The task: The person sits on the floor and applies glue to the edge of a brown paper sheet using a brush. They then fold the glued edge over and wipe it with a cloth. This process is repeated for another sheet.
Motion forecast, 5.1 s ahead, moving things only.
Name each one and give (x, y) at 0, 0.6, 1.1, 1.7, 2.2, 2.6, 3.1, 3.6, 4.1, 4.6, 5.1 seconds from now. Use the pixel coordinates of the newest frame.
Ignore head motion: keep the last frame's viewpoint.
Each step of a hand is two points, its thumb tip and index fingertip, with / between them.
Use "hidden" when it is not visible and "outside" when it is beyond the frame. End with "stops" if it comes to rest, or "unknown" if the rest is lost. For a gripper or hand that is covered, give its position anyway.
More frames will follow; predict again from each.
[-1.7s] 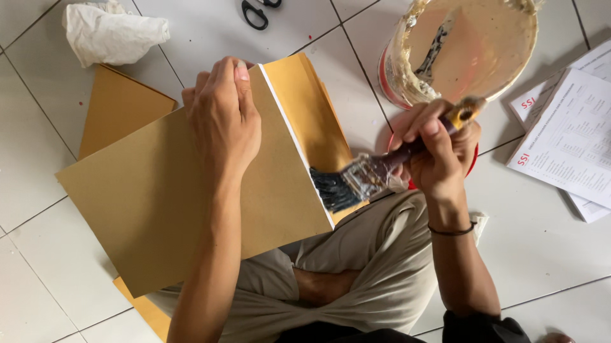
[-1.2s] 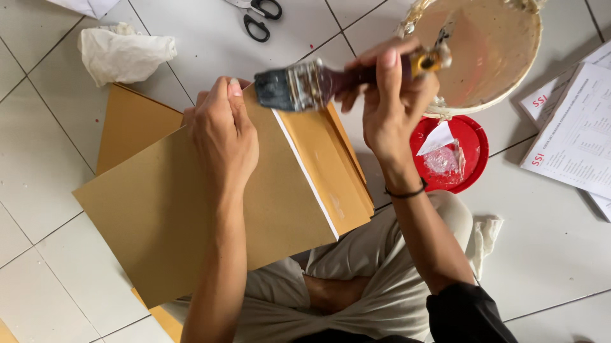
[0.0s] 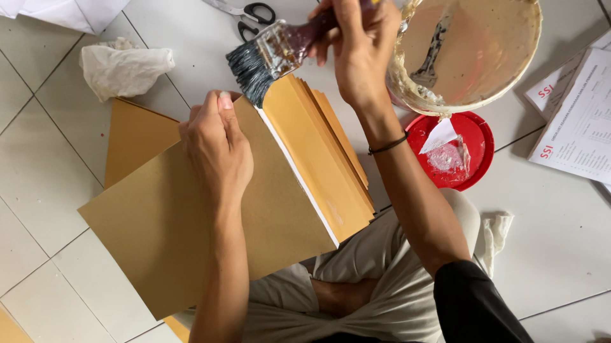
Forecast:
glue brush with dark handle: (301, 38) (365, 96) (365, 94) (377, 117) (367, 165) (341, 83) (331, 57) (288, 80) (335, 219) (318, 249) (296, 260)
brown paper sheet with flap: (220, 195) (216, 196) (219, 197) (223, 197) (223, 199) (223, 206) (221, 208) (209, 214) (204, 221) (209, 219) (212, 216)
left hand: (221, 98)/(239, 110) (220, 99)/(240, 108) (222, 97)/(242, 109) (223, 99)/(242, 107) (224, 99)/(243, 109) (223, 99)/(240, 111) (226, 99)/(242, 112) (220, 103)/(236, 109) (198, 102)/(213, 103) (213, 85)/(228, 96) (226, 73)/(232, 82)
right hand: outside/(320, 19) (411, 46)/(390, 71) (404, 44)/(386, 71) (415, 68)/(403, 86) (389, 133)/(376, 144) (381, 9)/(364, 48) outside/(335, 16) (291, 19)/(300, 43) (318, 187)/(342, 206) (327, 214)/(335, 218) (299, 256)/(303, 261)

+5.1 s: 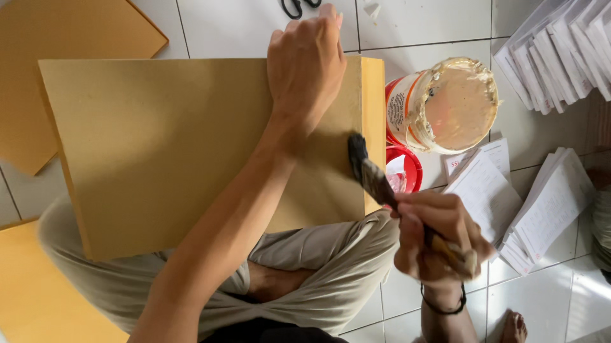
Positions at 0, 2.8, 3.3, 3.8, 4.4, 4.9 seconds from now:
glue brush with dark handle: (401, 208) (402, 193) (395, 178) (384, 158) (383, 93) outside
brown paper sheet with flap: (218, 152) hidden (223, 148) (215, 148) (200, 149) (197, 155)
right hand: (415, 204)/(405, 211) (421, 157)/(410, 179) (404, 133)/(399, 160) (396, 100)/(387, 131) (386, 14)/(382, 63) outside

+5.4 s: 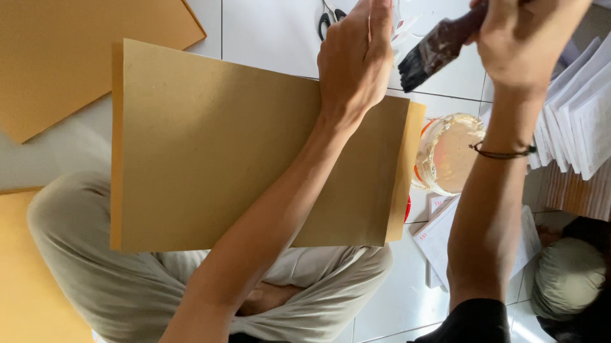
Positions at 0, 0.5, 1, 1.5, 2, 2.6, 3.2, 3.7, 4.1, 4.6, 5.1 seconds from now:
glue brush with dark handle: (477, 48) (481, 53) (446, 55) (445, 103) (403, 285) (424, 238) (408, 204) (407, 198) stops
brown paper sheet with flap: (260, 158) (257, 159) (259, 158) (257, 157) (255, 157) (286, 167) (314, 165) (316, 182) (307, 192) (309, 201) (299, 194)
left hand: outside/(376, 43) outside/(382, 43) (376, 2)/(379, 50) (386, 8)/(364, 59) (372, 55)/(358, 51) (403, 19)/(396, 51) (417, 15)/(403, 45) (448, 40)/(416, 74) (400, 179)/(380, 188) (402, 198)/(381, 203) (399, 206)/(377, 203)

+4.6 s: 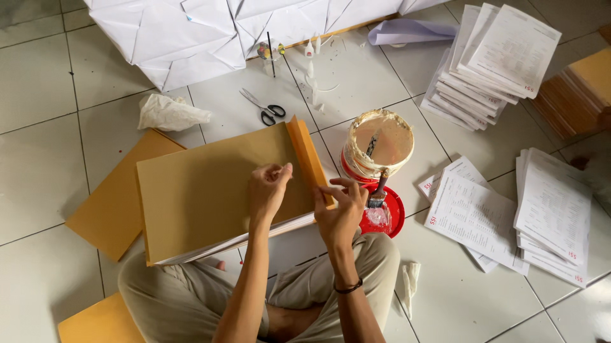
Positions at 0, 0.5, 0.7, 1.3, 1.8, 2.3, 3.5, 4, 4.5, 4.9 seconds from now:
small white wiping cloth: hidden hidden (351, 214) (355, 212) (297, 167) (292, 160) (303, 191) (296, 184) (298, 171) (322, 173)
brown paper sheet with flap: (229, 189) (222, 187) (225, 186) (220, 188) (215, 188) (210, 190) (214, 192) stops
left hand: (292, 168)/(290, 179) (300, 175)/(291, 181) (297, 175)/(291, 185) (294, 177)/(287, 187) (294, 177)/(288, 185) (292, 176)/(288, 185) (279, 143)/(271, 151) (282, 146)/(278, 156) stops
right hand: (317, 190)/(320, 187) (314, 198)/(313, 200) (349, 215)/(351, 210) (360, 212)/(365, 206) (301, 178)/(306, 178) (307, 176)/(301, 168) (317, 200)/(316, 196) (308, 189)/(305, 186) (309, 176)/(307, 175) (332, 170)/(337, 160)

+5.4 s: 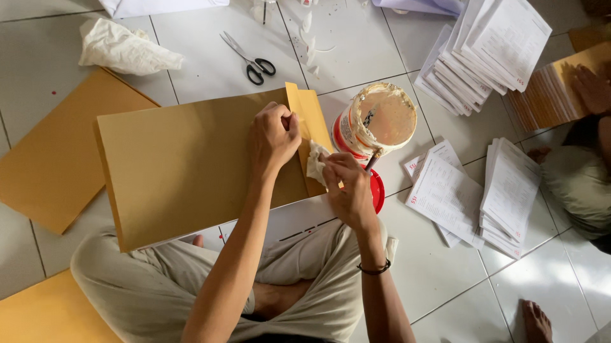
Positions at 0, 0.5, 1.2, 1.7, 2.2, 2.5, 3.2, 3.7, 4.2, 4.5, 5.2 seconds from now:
small white wiping cloth: (317, 163) (298, 101) (315, 159) (291, 88) (319, 171) (304, 135) (304, 156) (309, 181) (296, 160) (293, 128) (290, 121)
left hand: (293, 118)/(288, 128) (293, 119)/(290, 127) (285, 99)/(281, 108) (287, 101)/(282, 106) (284, 101)/(277, 110) (285, 100)/(280, 108) (285, 100)/(277, 110) (289, 101)/(278, 101) (273, 95)/(280, 95) (269, 86)/(281, 94) (267, 77)/(269, 101)
right hand: (326, 166)/(319, 171) (301, 108)/(301, 105) (316, 161)/(316, 156) (294, 86)/(294, 82) (320, 168)/(322, 171) (310, 138)/(308, 128) (313, 153)/(303, 152) (314, 174)/(308, 173) (302, 149)/(296, 153) (300, 121)/(290, 120) (294, 113)/(286, 113)

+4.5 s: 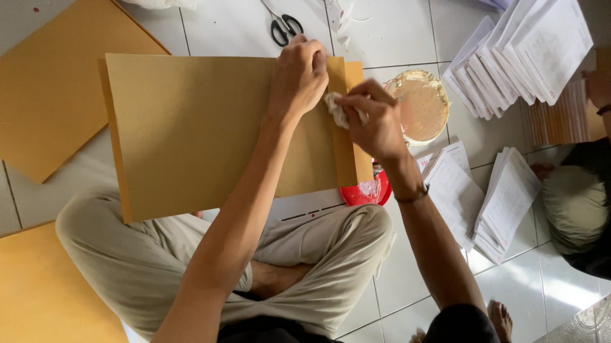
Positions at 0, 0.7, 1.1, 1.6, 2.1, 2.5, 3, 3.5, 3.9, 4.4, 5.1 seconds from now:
small white wiping cloth: (336, 109) (335, 99) (332, 117) (329, 63) (328, 116) (338, 155) (335, 107) (344, 85) (355, 134) (350, 128) (360, 189)
left hand: (316, 53)/(326, 65) (319, 41)/(312, 71) (318, 35)/(313, 67) (316, 31)/(313, 65) (317, 33)/(315, 68) (316, 33)/(308, 68) (321, 37)/(314, 71) (326, 41)/(319, 76) (332, 62)/(325, 61) (317, 65)/(323, 64) (338, 57)/(331, 64)
right hand: (346, 102)/(336, 99) (342, 91)/(333, 90) (336, 112)/(330, 111) (326, 76)/(328, 84) (336, 112)/(331, 116) (335, 161)/(340, 152) (339, 114)/(339, 112) (342, 74)/(346, 88) (352, 129)/(355, 130) (351, 117)/(354, 118) (357, 179)/(360, 180)

